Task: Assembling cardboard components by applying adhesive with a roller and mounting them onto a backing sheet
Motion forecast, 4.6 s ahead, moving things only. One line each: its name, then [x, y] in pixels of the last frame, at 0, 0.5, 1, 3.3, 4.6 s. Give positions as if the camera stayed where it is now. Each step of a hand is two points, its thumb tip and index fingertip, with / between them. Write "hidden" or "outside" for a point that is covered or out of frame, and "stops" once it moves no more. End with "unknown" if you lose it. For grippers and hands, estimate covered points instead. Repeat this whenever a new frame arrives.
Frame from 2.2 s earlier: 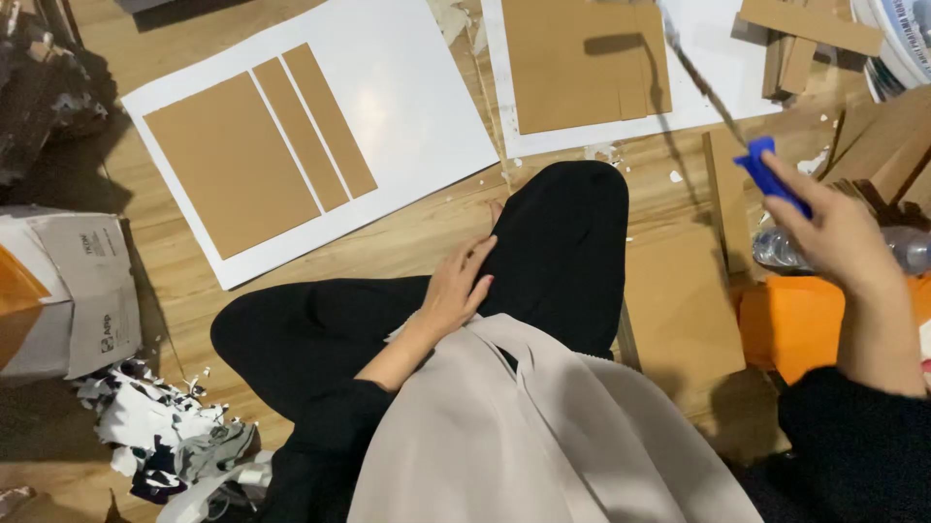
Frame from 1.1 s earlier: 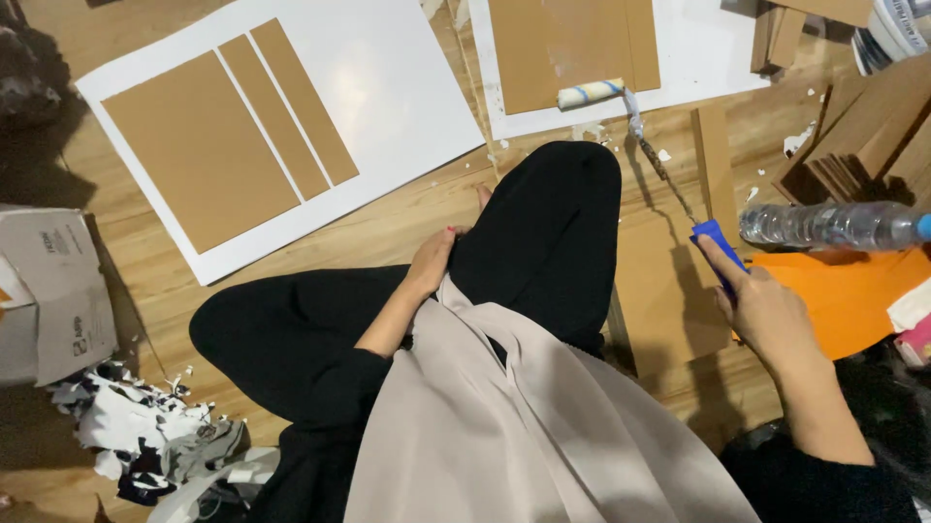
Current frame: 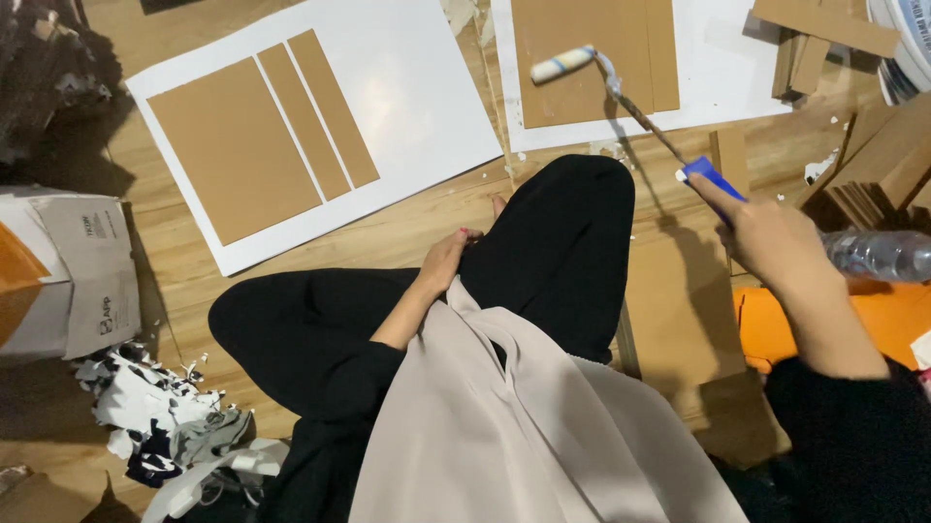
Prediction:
paint roller with blue handle: [698, 170] [669, 114] [695, 180] hidden [786, 203]
left hand: [461, 229]/[482, 237] [457, 227]/[477, 233] [460, 227]/[479, 237] [492, 221]/[498, 197] [478, 232]/[490, 216]
right hand: [725, 227]/[696, 175] [701, 168]/[666, 120] [731, 231]/[694, 186] outside [794, 262]/[781, 205]

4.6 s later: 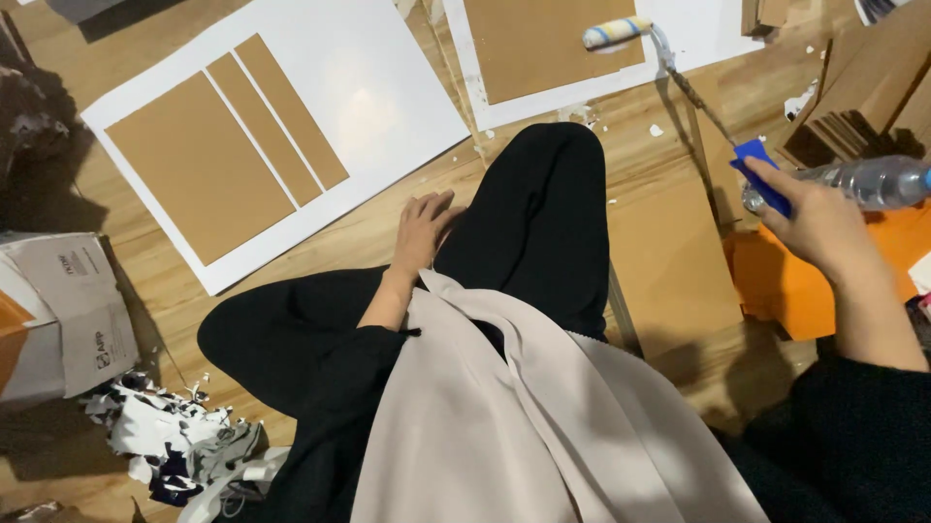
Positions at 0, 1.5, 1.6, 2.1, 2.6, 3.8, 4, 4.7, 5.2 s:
paint roller with blue handle: [752, 155] [706, 30] [713, 33] [779, 212] [696, 93] [673, 121] [631, 47] [722, 199] [658, 113]
right hand: [766, 215]/[748, 159] [725, 77]/[706, 22] [730, 94]/[714, 38] [791, 273]/[784, 218] [705, 146]/[685, 93] [689, 181]/[666, 128] [649, 106]/[623, 56] [756, 260]/[718, 209] [690, 172]/[649, 123]

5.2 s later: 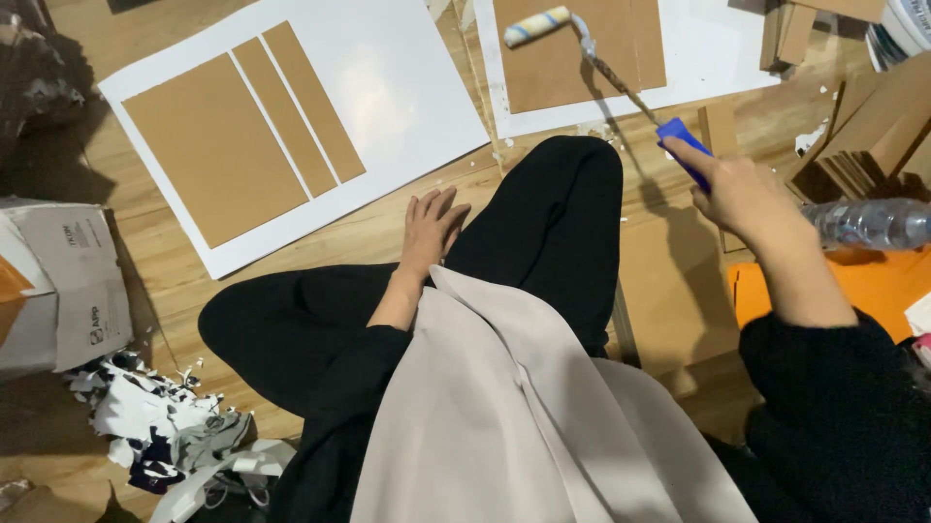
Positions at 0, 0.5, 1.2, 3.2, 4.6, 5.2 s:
paint roller with blue handle: [672, 132] [644, 83] [684, 158] outside stops
left hand: [457, 226]/[467, 207] [454, 228]/[464, 209] [455, 227]/[465, 208] [461, 233]/[463, 191] [442, 258]/[435, 263] [462, 261]/[464, 255]
right hand: [706, 190]/[670, 139] [676, 137]/[640, 89] [724, 207]/[683, 165] outside [629, 157]/[625, 160] [635, 81]/[635, 91]

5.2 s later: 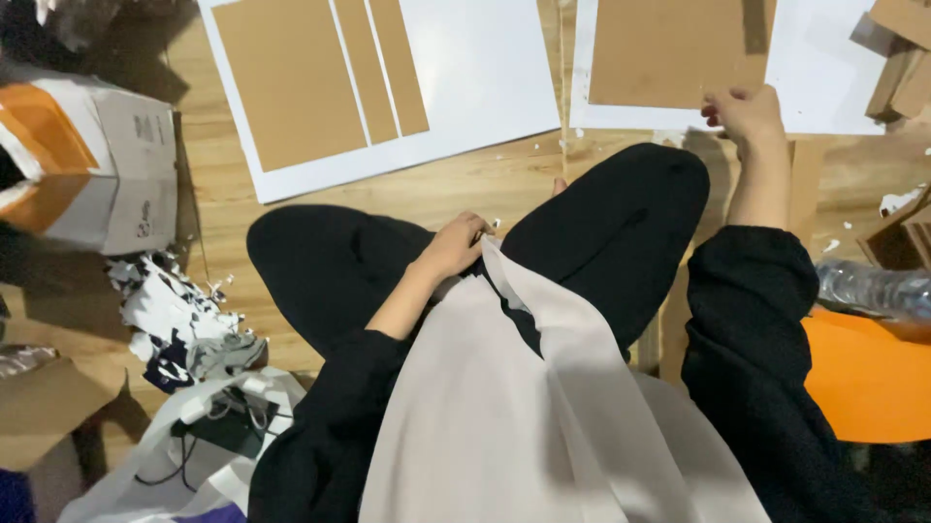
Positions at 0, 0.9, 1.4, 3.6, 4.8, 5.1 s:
large brown cardboard panel: [663, 46] [648, 37] [653, 33] [656, 10] [613, 3] [609, 5]
left hand: [489, 240]/[492, 234] [582, 82]/[574, 88] [603, 66]/[590, 70] [242, 165]/[244, 157] [207, 132]/[211, 134] [198, 128]/[198, 130]
right hand: [706, 98]/[704, 109] [711, 102]/[711, 102] [719, 95]/[717, 90] [696, 18]/[693, 12] [660, 43]/[665, 64] [654, 44]/[657, 65]

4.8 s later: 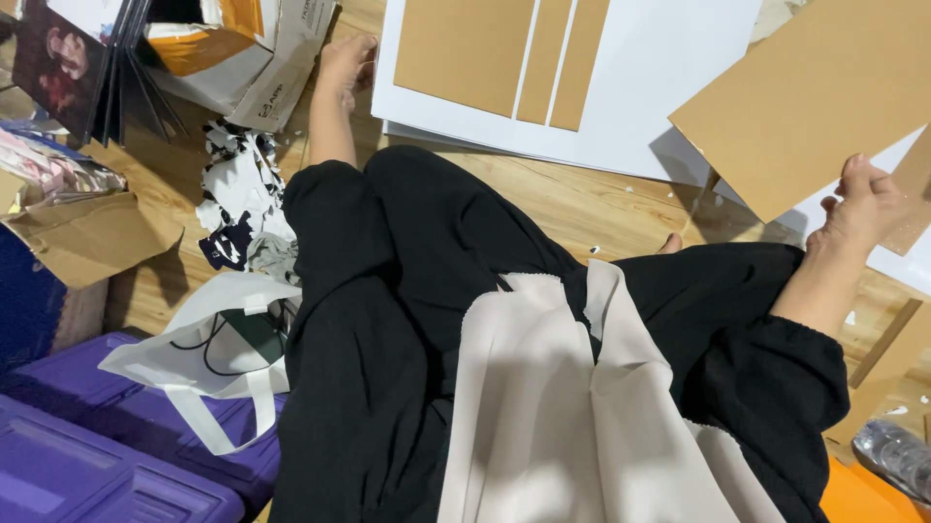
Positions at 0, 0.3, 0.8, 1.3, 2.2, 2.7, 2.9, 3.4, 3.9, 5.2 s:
large brown cardboard panel: [822, 90] [819, 91] [816, 95] [814, 99] [770, 87] [699, 50] [687, 46] [678, 45] [674, 43] [668, 57]
white backing sheet with mounted cardboard pieces: [579, 46] [578, 45] [583, 47] [585, 47] [558, 45] [582, 33] stops
left hand: [374, 44]/[376, 48] [369, 36]/[368, 39] [387, 41]/[378, 51] [381, 45]/[384, 51] [364, 83]/[367, 75] [532, 81]/[526, 46] [594, 106]/[591, 51] [602, 105]/[604, 51] [598, 109]/[605, 55] [592, 114]/[604, 55]
right hand: [858, 155]/[853, 178] [854, 154]/[846, 176] [851, 154]/[843, 175] [842, 155]/[836, 174] [799, 134]/[796, 145] [748, 82]/[751, 90] [732, 78]/[734, 84] [722, 81]/[724, 88] [715, 81]/[723, 89] [709, 85]/[725, 89]

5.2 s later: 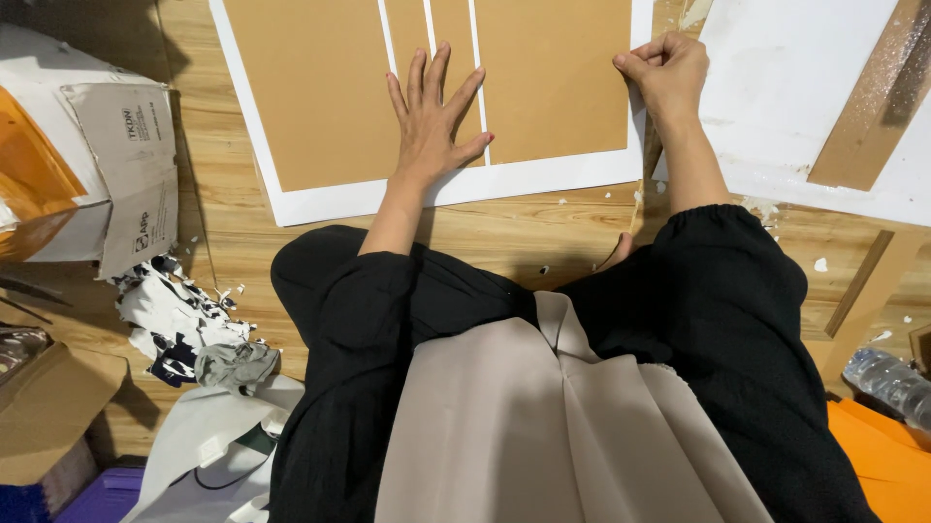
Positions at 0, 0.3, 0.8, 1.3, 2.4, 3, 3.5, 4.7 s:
large brown cardboard panel: [554, 55] [554, 59] [553, 61] [553, 68] [554, 59] [551, 84] stops
left hand: [493, 134]/[483, 70] [493, 134]/[484, 71] [495, 133]/[483, 72] [493, 133]/[482, 71] [502, 147]/[464, 64] [487, 155]/[462, 75] [483, 151]/[460, 78] [503, 162]/[478, 82]
right hand: [616, 57]/[634, 60] [616, 59]/[634, 62] [612, 59]/[632, 64] [613, 61]/[630, 66] [619, 50]/[639, 52] [657, 56]/[655, 67] [637, 64]/[663, 67] [617, 89]/[629, 41]

